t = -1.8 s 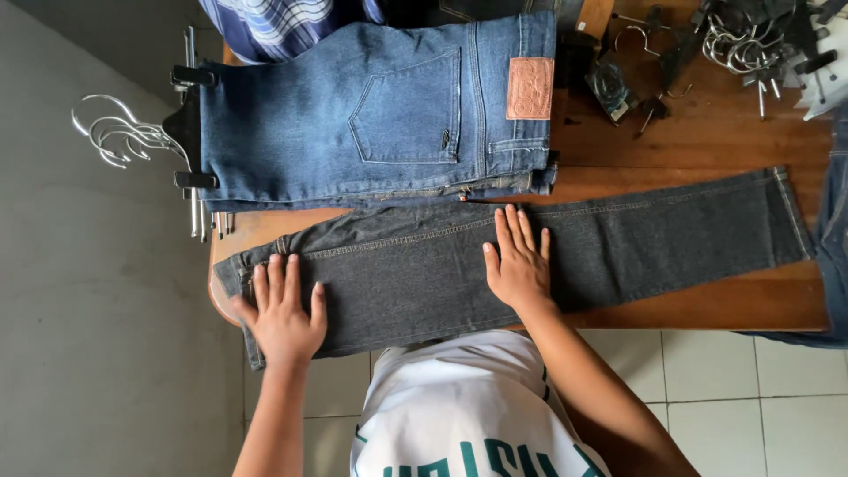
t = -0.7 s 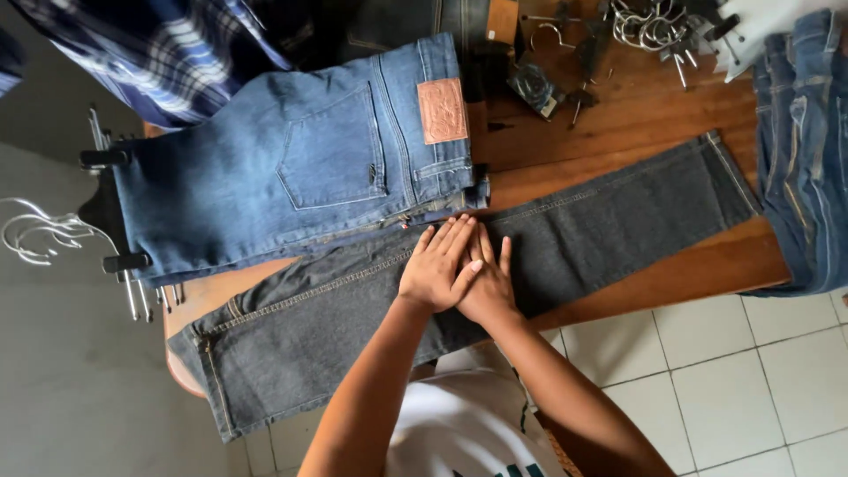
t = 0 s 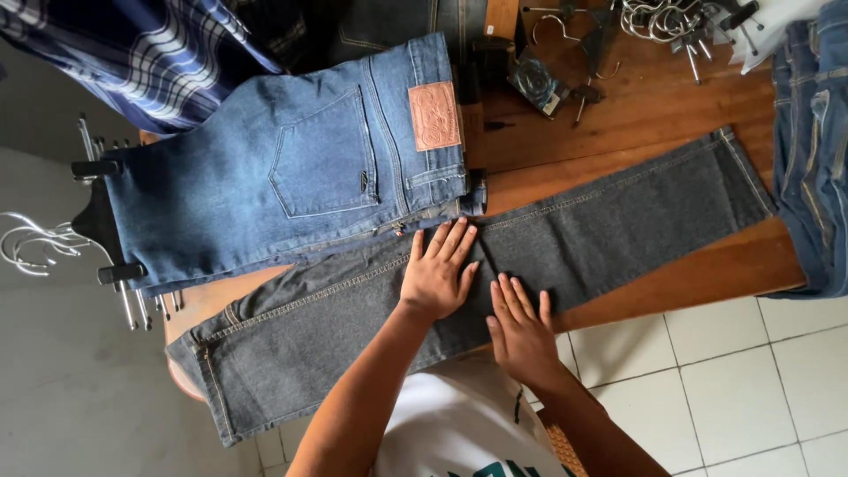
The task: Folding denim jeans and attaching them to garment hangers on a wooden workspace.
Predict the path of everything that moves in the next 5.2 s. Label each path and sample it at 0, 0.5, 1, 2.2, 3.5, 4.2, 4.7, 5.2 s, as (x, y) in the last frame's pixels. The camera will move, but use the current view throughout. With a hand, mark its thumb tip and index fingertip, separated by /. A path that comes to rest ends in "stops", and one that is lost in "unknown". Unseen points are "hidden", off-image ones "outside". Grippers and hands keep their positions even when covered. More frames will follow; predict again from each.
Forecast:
left hand: (474, 267)/(474, 227) (476, 291)/(484, 243) (453, 279)/(452, 240) (329, 333)/(299, 299) (384, 316)/(362, 280) (259, 356)/(235, 323) (432, 319)/(414, 278) (454, 331)/(425, 284)
right hand: (490, 321)/(492, 285) (454, 290)/(464, 248) (449, 298)/(461, 252) (373, 337)/(378, 286) (439, 266)/(456, 230) (439, 270)/(453, 232) (403, 346)/(392, 310) (484, 310)/(473, 272)

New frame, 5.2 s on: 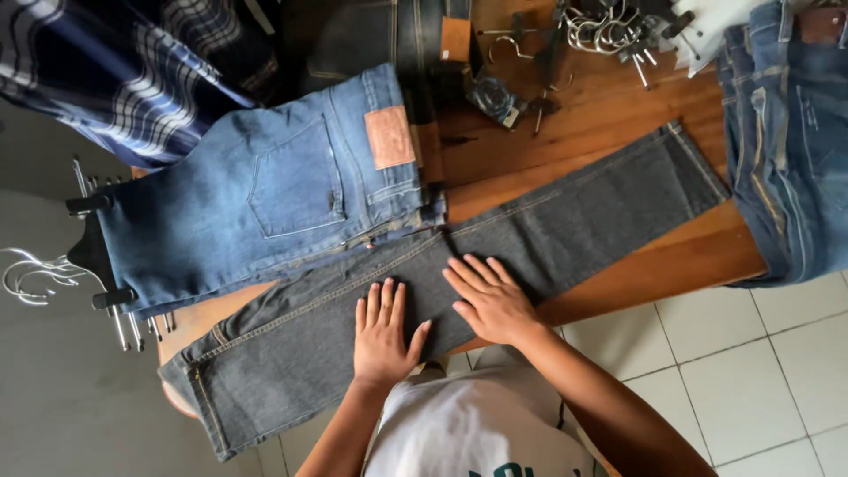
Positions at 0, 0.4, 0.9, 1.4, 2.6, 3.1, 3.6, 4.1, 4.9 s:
dark grey jeans: (435, 289) (435, 289) (435, 289) (435, 289) (435, 289) (435, 289) (437, 298) (407, 302) (376, 319)
left hand: (431, 327)/(401, 285) (431, 325)/(402, 284) (504, 261)/(480, 234) (522, 269)/(477, 233) (519, 262)/(480, 228) (517, 262)/(477, 229) (517, 260)/(481, 227) (574, 278)/(561, 250) (288, 351)/(287, 351)
right hand: (458, 305)/(445, 270) (578, 249)/(586, 215) (504, 271)/(488, 230) (524, 264)/(512, 222) (632, 180)/(638, 148) (658, 166)/(664, 136) (669, 171)/(708, 139) (595, 238)/(606, 226) (504, 245)/(507, 236)

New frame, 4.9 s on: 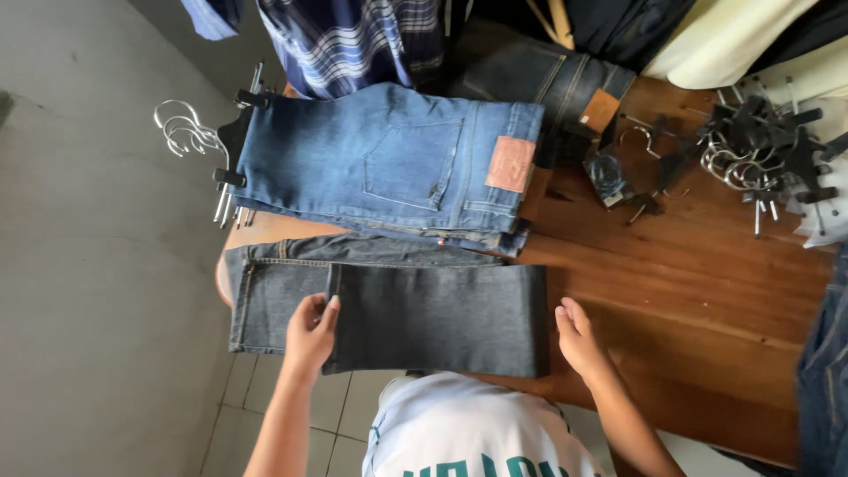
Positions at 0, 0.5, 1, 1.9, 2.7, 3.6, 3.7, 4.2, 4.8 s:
dark grey jeans: (404, 311) (382, 306) (375, 304) (382, 305) (508, 329) (602, 336) (606, 335) (642, 341) (642, 341)
left hand: (335, 301)/(332, 301) (269, 292)/(265, 292) (248, 293)/(247, 295) (268, 293)/(252, 293) (396, 300)/(377, 299) (480, 285)/(462, 282) (484, 285)/(465, 282) (645, 357)/(663, 334) (598, 335)/(593, 294)
right hand: (555, 304)/(561, 297) (496, 308)/(517, 288) (475, 314)/(502, 285) (463, 304)/(484, 276) (593, 342)/(617, 316) (684, 364)/(711, 341) (689, 364)/(717, 342) (658, 350)/(682, 323) (677, 350)/(693, 322)

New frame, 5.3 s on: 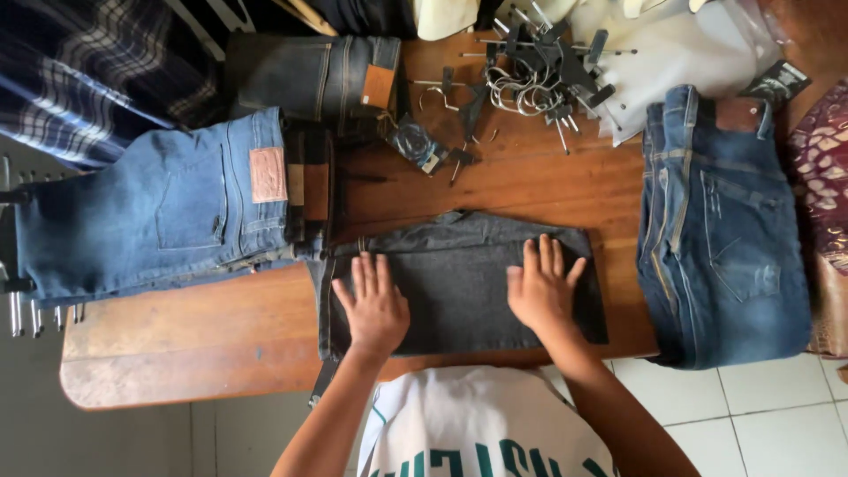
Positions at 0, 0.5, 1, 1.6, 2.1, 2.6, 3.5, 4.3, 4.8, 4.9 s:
left hand: (398, 292)/(381, 256) (442, 314)/(435, 269) (440, 307)/(427, 268) (397, 303)/(372, 269) (396, 302)/(371, 269) (398, 300)/(378, 268) (438, 314)/(434, 282) (397, 318)/(370, 281) (397, 301)/(368, 277) (397, 303)/(368, 275)
right hand: (514, 272)/(528, 244) (421, 319)/(417, 279) (535, 282)/(541, 249) (538, 281)/(544, 250) (498, 300)/(500, 266) (524, 279)/(542, 247) (473, 343)/(462, 308) (540, 322)/(541, 286) (544, 259)/(563, 238) (553, 254)/(566, 234)

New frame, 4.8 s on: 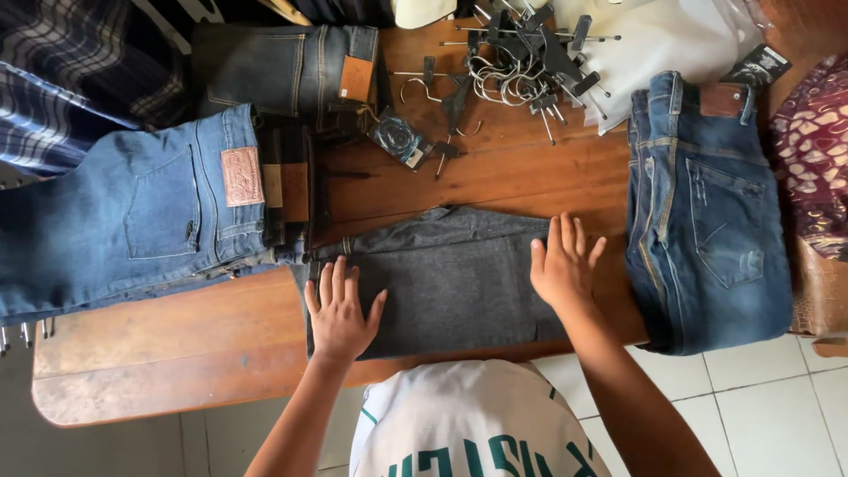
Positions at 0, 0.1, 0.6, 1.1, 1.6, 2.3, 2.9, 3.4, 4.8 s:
dark grey jeans: (440, 284) (440, 284) (440, 284) (440, 284) (440, 284) (440, 284) (440, 284) (440, 284) (353, 309)
left hand: (386, 293)/(354, 269) (386, 295)/(354, 267) (385, 293)/(353, 258) (386, 290)/(355, 255) (387, 290)/(355, 256) (434, 305)/(421, 268) (396, 292)/(383, 260) (426, 252)/(418, 221) (416, 261)/(412, 233)
right hand: (535, 244)/(554, 222) (545, 239)/(557, 217) (566, 223)/(582, 204) (405, 319)/(398, 279) (526, 252)/(531, 221) (464, 321)/(458, 281) (539, 275)/(560, 239) (417, 252)/(415, 219) (456, 219)/(455, 199)

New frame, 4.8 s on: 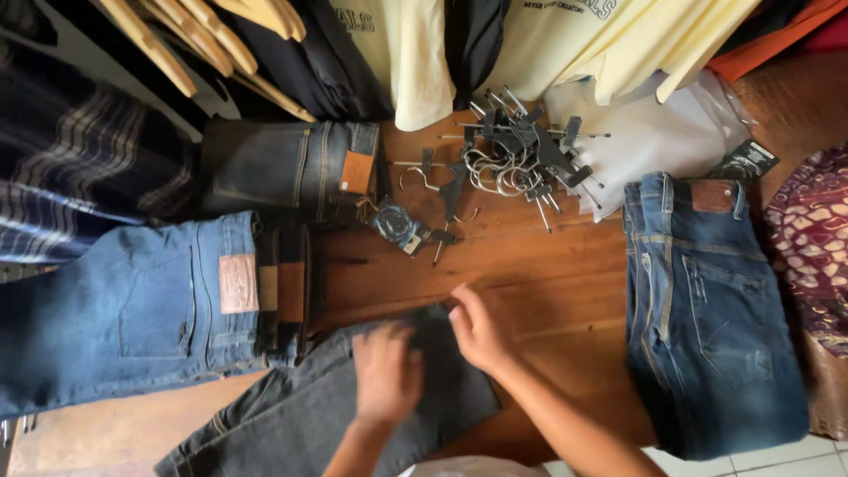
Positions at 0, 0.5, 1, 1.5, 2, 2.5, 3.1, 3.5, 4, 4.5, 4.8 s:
dark grey jeans: (351, 404) (359, 382) (359, 382) (359, 382) (329, 418) stops
black clip hanger with metal hook: (555, 155) (555, 155) (549, 131) (528, 233) (477, 341) (472, 347) (466, 349) (467, 347) stops
left hand: (416, 356)/(412, 328) (457, 336)/(438, 295) (454, 335)/(438, 295) (451, 341)/(434, 301) (427, 350)/(421, 321) (444, 353)/(429, 319) (450, 352)/(448, 317) (458, 358)/(448, 315) (459, 357)/(448, 314) (458, 355)/(448, 314) (453, 354)/(447, 314)
right hand: (456, 313)/(455, 291) (560, 162)/(575, 134) (572, 157)/(573, 142) (535, 264)/(528, 267) (490, 367)/(488, 379) (475, 373)/(489, 373) (469, 371)/(485, 361) (466, 369)/(482, 360) (469, 360)/(486, 364) (457, 367)/(486, 362) (471, 360)/(487, 358)

